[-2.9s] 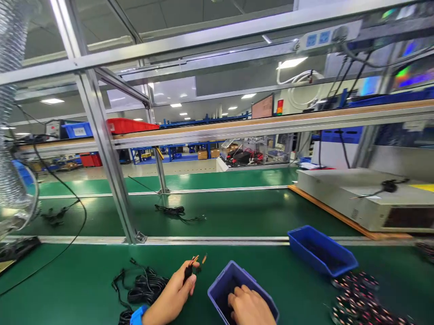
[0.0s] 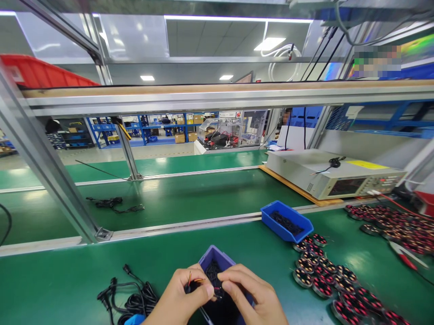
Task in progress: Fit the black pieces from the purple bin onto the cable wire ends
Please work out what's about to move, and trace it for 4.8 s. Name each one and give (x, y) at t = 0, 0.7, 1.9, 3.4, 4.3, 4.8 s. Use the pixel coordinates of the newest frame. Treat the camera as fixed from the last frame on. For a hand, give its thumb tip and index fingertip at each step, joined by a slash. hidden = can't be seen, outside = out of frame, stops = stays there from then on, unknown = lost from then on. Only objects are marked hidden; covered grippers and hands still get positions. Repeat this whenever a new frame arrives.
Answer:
black cable bundle: (139, 302) (138, 303) (136, 304) (201, 282) (138, 303) (137, 305)
right hand: (224, 279)/(217, 283) (225, 279)/(220, 285) (226, 279)/(215, 281) (215, 284)/(217, 290) unknown

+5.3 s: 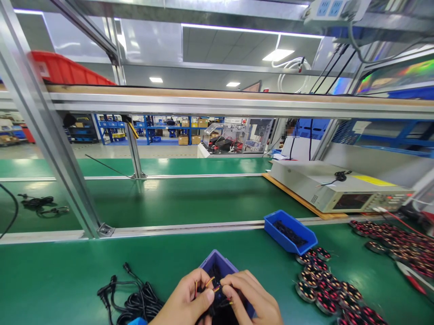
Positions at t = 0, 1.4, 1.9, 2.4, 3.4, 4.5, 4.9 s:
left hand: (215, 285)/(209, 291) (220, 289)/(211, 299) (218, 284)/(210, 296) (221, 290)/(212, 300) (212, 284)/(206, 287) (213, 281)/(207, 297) (214, 281)/(208, 298)
right hand: (228, 283)/(221, 288) (224, 283)/(219, 281) (223, 286)/(215, 283) (226, 283)/(218, 277) (223, 287)/(213, 279) (226, 285)/(223, 285) (226, 288)/(222, 290)

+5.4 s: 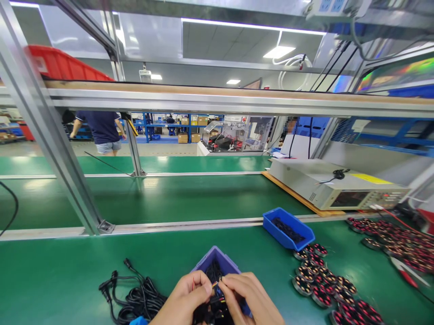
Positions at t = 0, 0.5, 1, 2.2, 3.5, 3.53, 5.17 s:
left hand: (213, 276)/(207, 291) (216, 278)/(210, 293) (216, 280)/(210, 295) (219, 286)/(212, 297) (218, 285)/(210, 296) (218, 285)/(210, 296) (223, 302)/(211, 301)

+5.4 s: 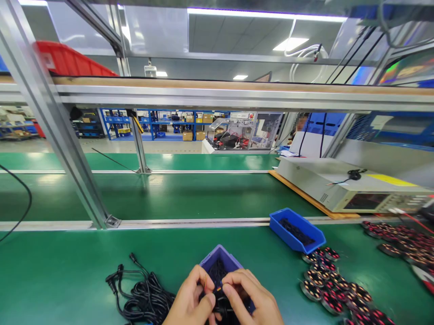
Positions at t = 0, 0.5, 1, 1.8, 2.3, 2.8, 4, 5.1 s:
left hand: (219, 287)/(210, 290) (218, 283)/(208, 282) (212, 281)/(207, 290) (215, 284)/(211, 296) (222, 305)/(214, 308) (224, 307)/(213, 309) (225, 313)/(213, 312) (223, 303)/(214, 306)
right hand: (226, 282)/(223, 290) (239, 271)/(228, 269) (226, 286)/(221, 295) (232, 283)/(224, 289) (230, 292)/(222, 297) (233, 280)/(228, 287) (227, 294)/(221, 302) (224, 285)/(220, 287)

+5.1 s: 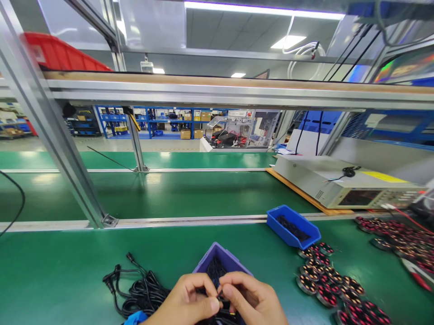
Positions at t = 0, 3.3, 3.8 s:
black cable bundle: (145, 295) (160, 188) (160, 188)
blue bin of black pieces: (293, 227) (300, 228) (250, 242)
purple bin of black pieces: (219, 280) hidden (193, 230)
right hand: (222, 281)/(218, 284) (285, 236)/(283, 226) (235, 254)/(235, 248)

